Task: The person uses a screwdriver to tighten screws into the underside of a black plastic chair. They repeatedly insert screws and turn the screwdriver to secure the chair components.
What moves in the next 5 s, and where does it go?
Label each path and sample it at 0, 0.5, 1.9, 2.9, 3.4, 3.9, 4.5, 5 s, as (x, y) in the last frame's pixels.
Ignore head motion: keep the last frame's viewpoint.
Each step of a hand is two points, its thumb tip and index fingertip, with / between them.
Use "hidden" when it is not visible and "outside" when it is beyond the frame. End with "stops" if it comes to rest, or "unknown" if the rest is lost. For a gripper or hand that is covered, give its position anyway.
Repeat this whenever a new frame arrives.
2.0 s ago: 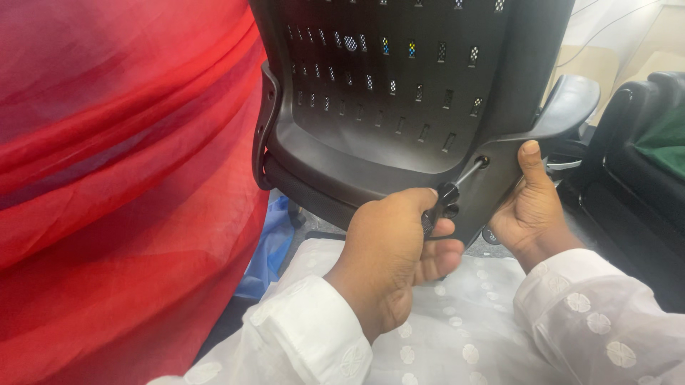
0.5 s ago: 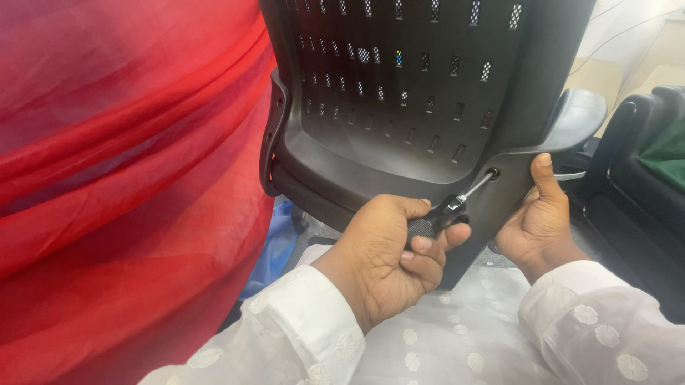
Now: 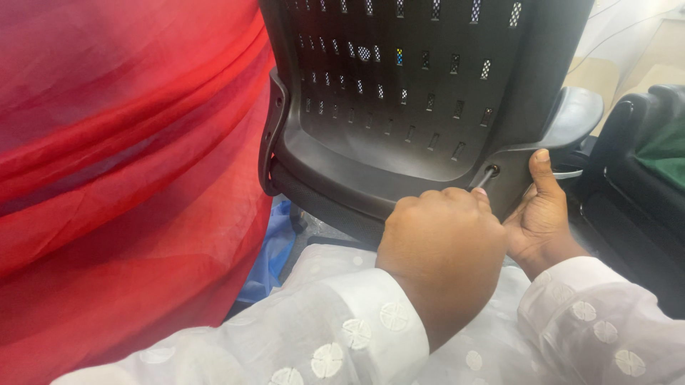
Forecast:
black-handled screwdriver: (478, 187) (465, 198) (452, 204) (459, 197) (441, 210) (456, 205) (454, 200) (451, 201)
left hand: (469, 226)/(460, 206) (460, 224)/(454, 185) (449, 216)/(439, 198) (441, 241)/(443, 221) (415, 206)/(432, 224) (443, 248)/(454, 201) (448, 212)/(444, 196) (442, 224)/(443, 225)

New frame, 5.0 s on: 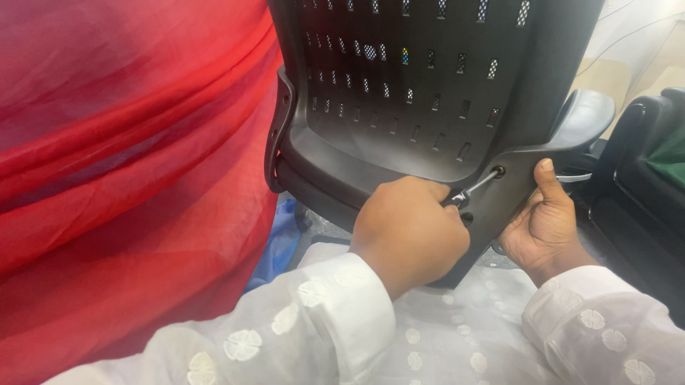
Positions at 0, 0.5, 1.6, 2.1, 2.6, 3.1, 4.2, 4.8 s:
black-handled screwdriver: (457, 200) (482, 197) (474, 192) (461, 196) (458, 198) (475, 190) (431, 245) (477, 215)
black plastic office chair: (412, 118) (411, 119) (412, 117) (410, 117) (413, 117) (414, 117) (420, 126) (444, 129)
left hand: (447, 224)/(448, 225) (480, 242)/(473, 231) (462, 244)/(452, 221) (453, 203)/(456, 205) (453, 216)/(446, 198) (452, 242)/(456, 227) (431, 264)/(421, 246) (439, 254)/(466, 234)
right hand: (545, 160)/(515, 158) (547, 155)/(511, 158) (565, 155)/(507, 161) (558, 153)/(512, 157) (561, 154)/(511, 165) (560, 155)/(507, 163) (563, 166)/(580, 177) (450, 243)/(434, 246)

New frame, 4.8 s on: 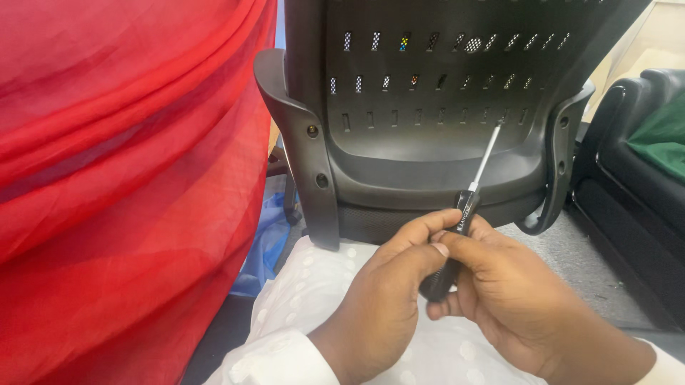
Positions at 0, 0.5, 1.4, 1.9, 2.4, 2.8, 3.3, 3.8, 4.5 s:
black-handled screwdriver: (466, 205) (404, 258) (425, 246) stops
left hand: (429, 247)/(456, 225) (298, 131)/(302, 143) (356, 174)/(351, 180) (353, 174)/(349, 180) (351, 176)/(353, 178) (352, 176)/(347, 181) (353, 177)/(341, 184) (354, 178)/(339, 187) (352, 176)/(332, 187)
right hand: (440, 235)/(424, 238) (431, 310)/(433, 270) (446, 293)/(448, 260) (445, 290)/(447, 267) (456, 272)/(453, 253) (452, 285)/(454, 259) (452, 276)/(451, 258) (450, 280)/(454, 262) (459, 253)/(443, 260)

